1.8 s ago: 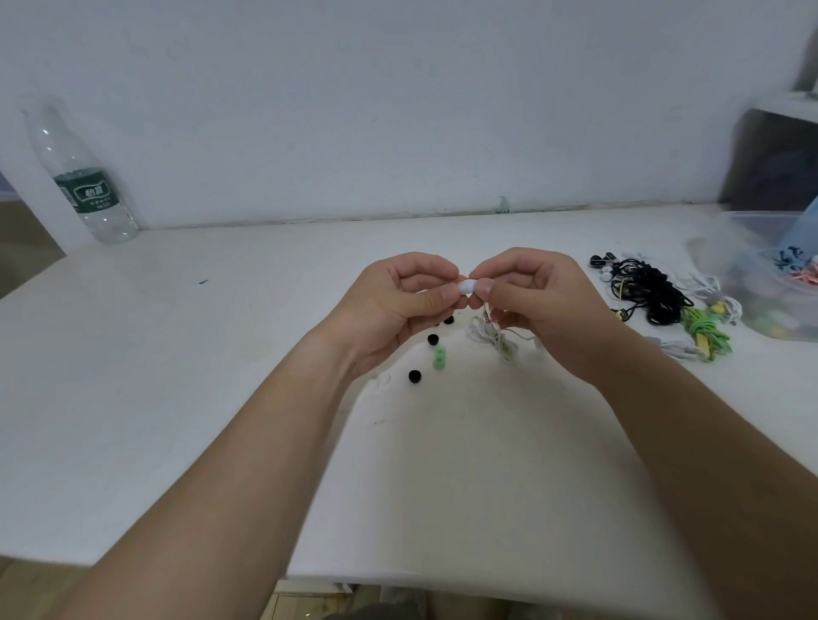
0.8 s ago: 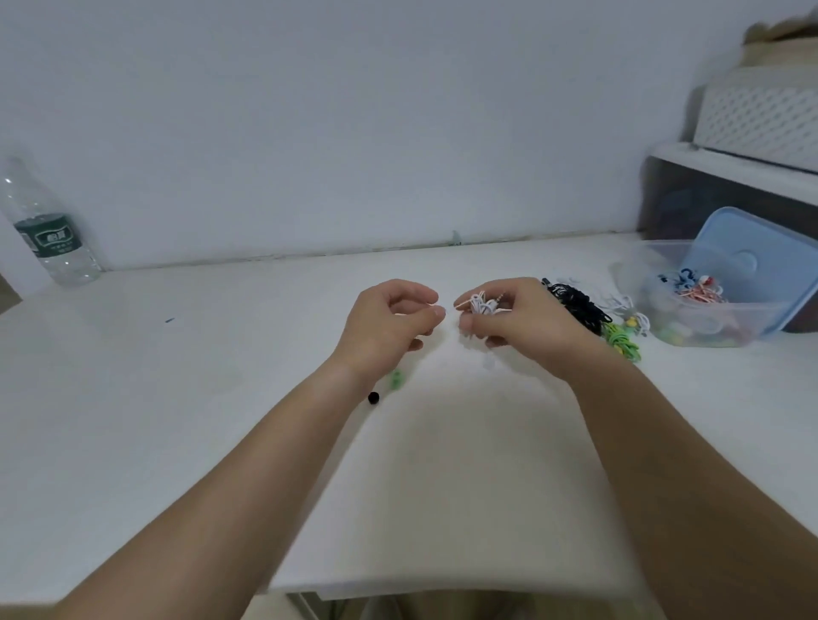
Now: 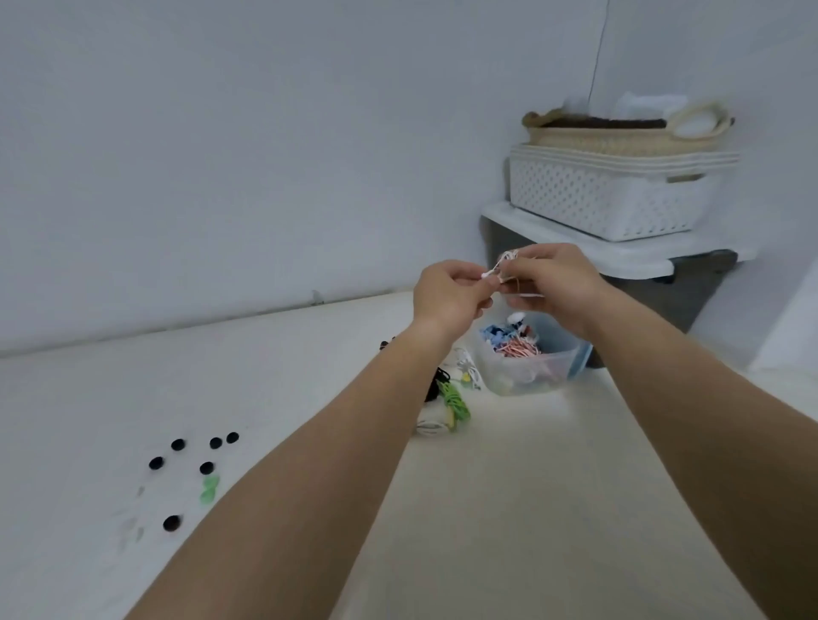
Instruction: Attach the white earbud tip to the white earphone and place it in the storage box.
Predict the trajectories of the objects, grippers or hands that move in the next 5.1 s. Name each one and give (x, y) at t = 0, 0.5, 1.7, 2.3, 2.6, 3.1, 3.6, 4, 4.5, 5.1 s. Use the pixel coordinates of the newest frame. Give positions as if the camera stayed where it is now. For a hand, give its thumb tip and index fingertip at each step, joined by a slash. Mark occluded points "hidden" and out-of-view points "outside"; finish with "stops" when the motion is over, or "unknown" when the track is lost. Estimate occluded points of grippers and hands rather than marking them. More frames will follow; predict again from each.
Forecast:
white wired earphones: (504, 262) (509, 320) hidden hidden hidden hidden hidden hidden hidden hidden
white wired earphones: (465, 371) (465, 371) (446, 326) (415, 248) (369, 266) (378, 425) (368, 478) (371, 475) (372, 468) (286, 436)
left hand: (495, 279)/(485, 281) (484, 297)/(485, 302) (381, 383)/(407, 366) (349, 338)/(368, 351) (321, 316)/(346, 338) (271, 400)/(296, 395) (260, 437)/(287, 428) (271, 441)/(293, 427) (277, 443)/(276, 424) (142, 495)/(133, 492)
right hand: (500, 272)/(497, 269) (526, 290)/(507, 284) (472, 323)/(461, 317) (442, 249)/(433, 233) (410, 270)/(394, 240) (379, 400)/(371, 409) (262, 435)/(239, 424) (276, 432)/(256, 427) (266, 380)/(268, 368) (214, 406)/(219, 399)

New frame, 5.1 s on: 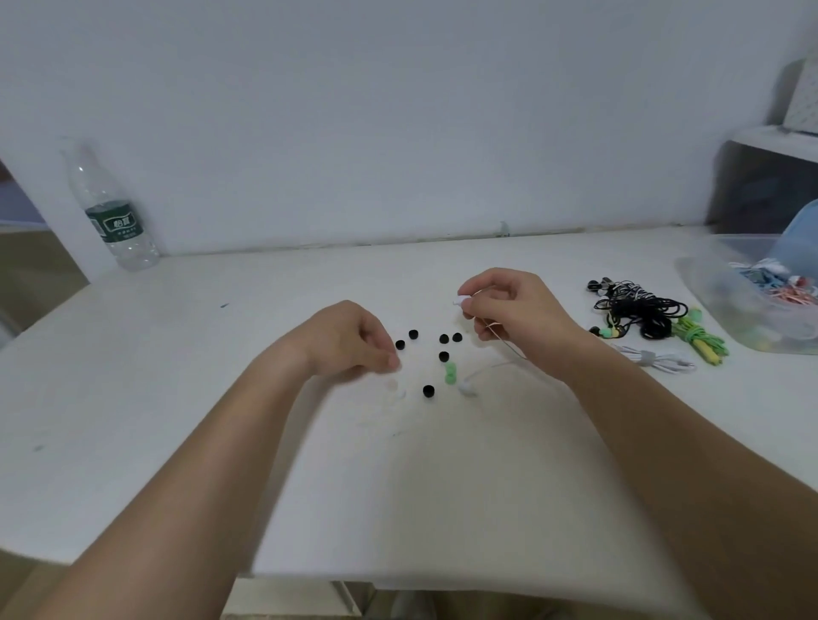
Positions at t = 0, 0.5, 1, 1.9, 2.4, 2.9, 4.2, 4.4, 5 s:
white wired earphones: (505, 348) (504, 344) (515, 345) (515, 348) (583, 393) stops
white earbud tip: (392, 369) (439, 304) (459, 301) (462, 305) (467, 310) (467, 311) (470, 313) (469, 308) (472, 304)
left hand: (399, 368)/(391, 364) (435, 309)/(437, 298) (458, 312)/(459, 288) (455, 311)/(456, 288) (461, 316)/(460, 294) (461, 317)/(460, 295) (466, 318)/(463, 295) (462, 315)/(464, 293) (464, 310)/(467, 292)
right hand: (461, 305)/(461, 300) (475, 306)/(471, 303) (473, 296)/(472, 296) (472, 302)/(473, 300) (479, 307)/(469, 303) (478, 312)/(473, 307) (479, 312)/(476, 309) (481, 309)/(476, 303) (483, 306)/(480, 303)

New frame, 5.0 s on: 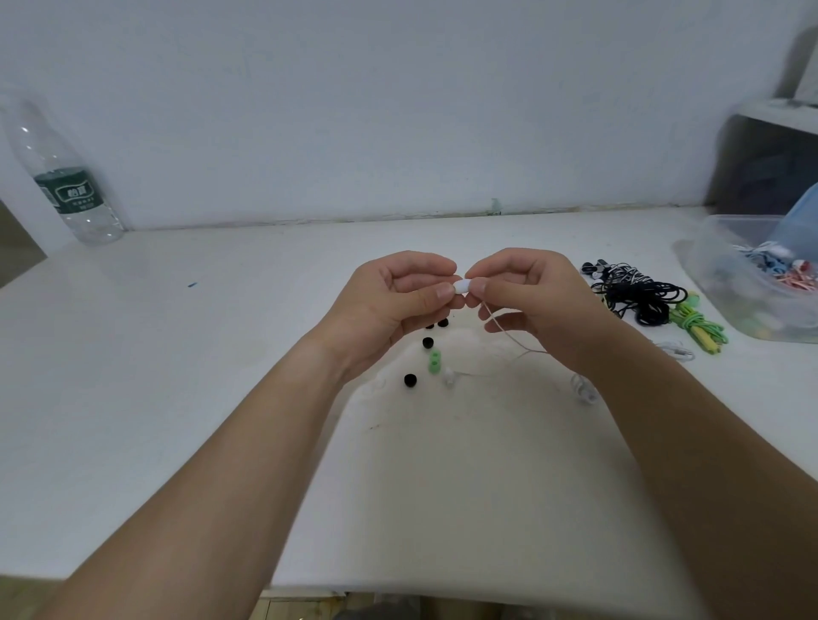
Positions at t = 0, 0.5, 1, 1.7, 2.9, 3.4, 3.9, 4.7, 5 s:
white wired earphones: (580, 386) (588, 384) (587, 386) (492, 350) (510, 338) (510, 334) (585, 391) stops
white earbud tip: hidden hidden hidden (381, 366) (452, 285) (454, 288) (455, 294) (454, 303) (454, 301)
left hand: (450, 292)/(453, 272) (479, 372)/(471, 352) (466, 325)/(456, 307) (369, 363)/(384, 362) (442, 295)/(446, 279) (447, 295)/(447, 282) (449, 303)/(451, 290) (448, 315)/(449, 296) (446, 314)/(450, 296)
right hand: (471, 289)/(468, 284) (491, 322)/(490, 320) (468, 313)/(455, 309) (452, 317)/(444, 313) (466, 284)/(464, 284) (465, 288)/(460, 287) (468, 290)/(460, 287) (467, 301)/(460, 298) (466, 299)/(460, 298)

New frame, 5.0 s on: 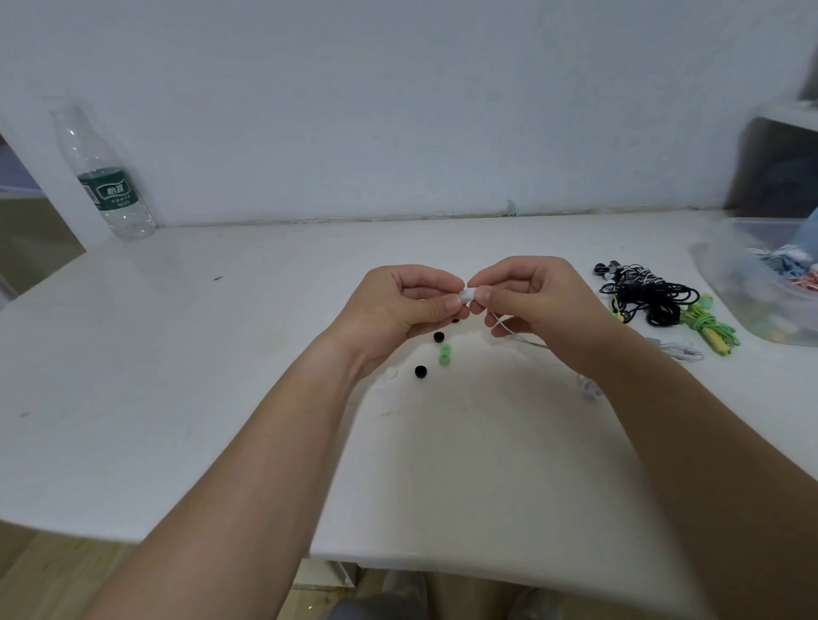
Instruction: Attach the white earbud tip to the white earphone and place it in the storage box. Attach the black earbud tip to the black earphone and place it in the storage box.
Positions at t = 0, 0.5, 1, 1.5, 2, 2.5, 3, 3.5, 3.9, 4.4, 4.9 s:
white wired earphones: (587, 386) (591, 381) (592, 378) (576, 363) (674, 283) outside (805, 245) (791, 257) stops
black wired earphones: (652, 299) (652, 299) (652, 299) (652, 299) (652, 299) (652, 299) (652, 299) (652, 299) (652, 299) (628, 301) (640, 231)
white earbud tip: (464, 297) (479, 285) hidden hidden hidden hidden hidden hidden hidden hidden hidden
left hand: (457, 309)/(460, 292) (474, 289)/(476, 281) (490, 296)/(509, 290) (505, 318)/(529, 313) (554, 305)/(552, 303) outside/(805, 201) (755, 231)/(776, 229) (701, 245)/(727, 245) (615, 294)/(642, 295) (592, 326)/(597, 298) (598, 326)/(591, 298)
right hand: (476, 296)/(470, 295) (484, 288)/(482, 284) (589, 346)/(548, 321) (590, 374)/(588, 368) (670, 290)/(685, 284) outside (770, 222)/(813, 236) outside/(791, 199) (690, 291)/(665, 265) (624, 277)/(651, 314) (670, 212)/(653, 251)

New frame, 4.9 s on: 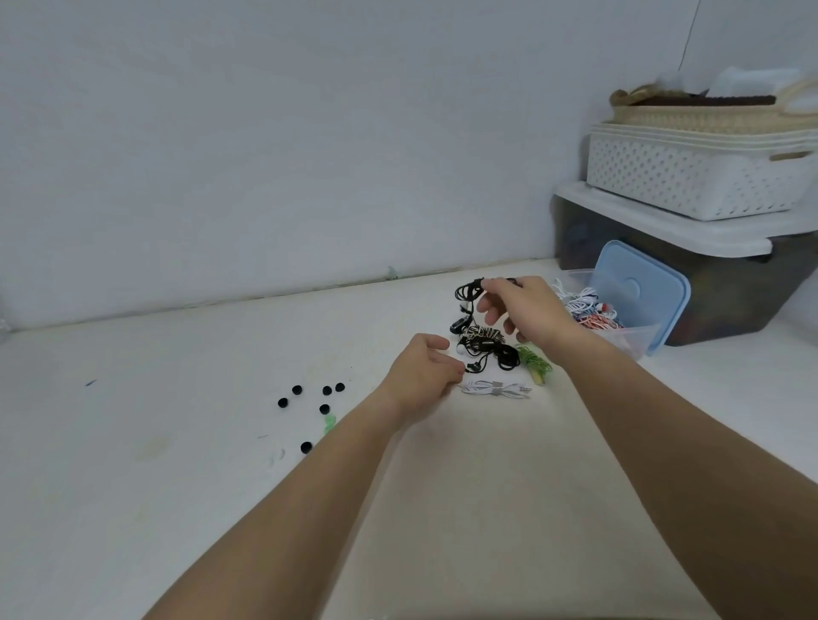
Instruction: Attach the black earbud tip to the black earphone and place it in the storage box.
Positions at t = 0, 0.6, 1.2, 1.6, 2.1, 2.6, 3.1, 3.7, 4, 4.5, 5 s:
black wired earphones: (470, 295) (462, 260) (425, 353) (461, 433) (430, 502) (444, 426) (424, 403) (418, 396) (406, 391) (402, 395) (400, 397)
black earbud tip: (325, 409) (325, 409) (325, 409) (325, 409) (325, 409) (325, 409) (327, 405) (351, 365) (364, 345) stops
left hand: (454, 375)/(448, 351) (437, 340)/(439, 325) (375, 374)/(391, 368) (388, 401)/(401, 392) (360, 398)/(374, 380) (279, 358)/(290, 345) (316, 402)/(325, 412) (364, 353)/(361, 343) (359, 354)/(361, 339) (351, 360)/(355, 344) (354, 362)/(356, 346)
right hand: (485, 281)/(481, 310) (479, 253)/(463, 283) (437, 347)/(434, 373) (433, 410)/(444, 396) (388, 502)/(393, 467) (385, 395)/(388, 384) (364, 349)/(353, 353) (373, 363)/(376, 356) (375, 349)/(374, 349) (380, 343)/(369, 340) (378, 347)/(366, 344)

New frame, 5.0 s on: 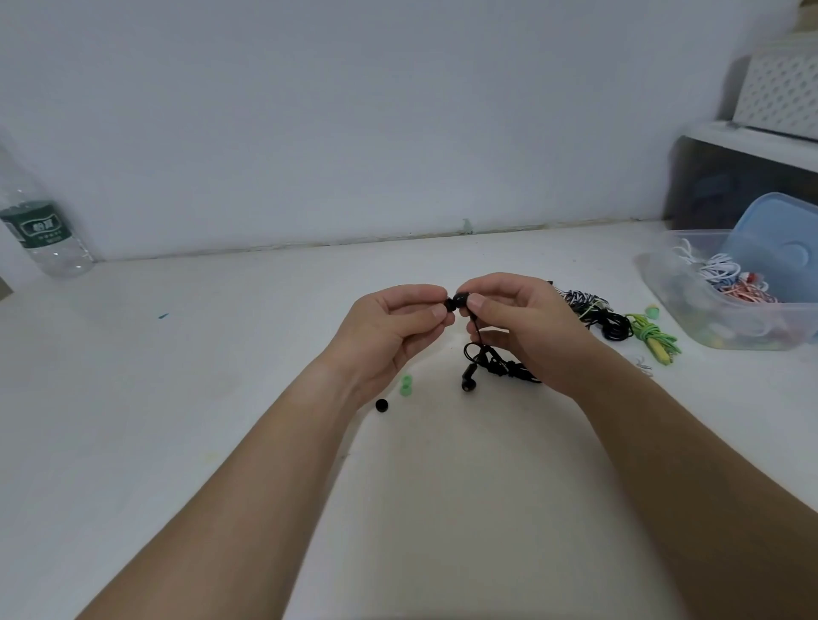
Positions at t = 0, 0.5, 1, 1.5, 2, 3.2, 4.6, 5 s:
black earbud tip: (450, 304) (454, 309) (455, 309) (452, 305) (453, 301) (480, 274) (418, 368) (418, 368)
black earbud tip: (381, 405) (381, 405) (381, 405) (381, 405) (381, 405) (381, 405) (381, 405) (414, 350)
left hand: (441, 316)/(445, 298) (445, 319)/(446, 304) (445, 317)/(451, 304) (444, 310)/(449, 298) (444, 308)/(451, 295) (470, 347)/(477, 342) (399, 404)/(394, 386) (405, 366)/(413, 357)
right hand: (470, 302)/(458, 297) (471, 300)/(456, 300) (467, 304)/(457, 306) (464, 299)/(458, 299) (466, 297)/(456, 297) (492, 270)/(479, 275) (457, 313)/(449, 309) (466, 312)/(448, 303)

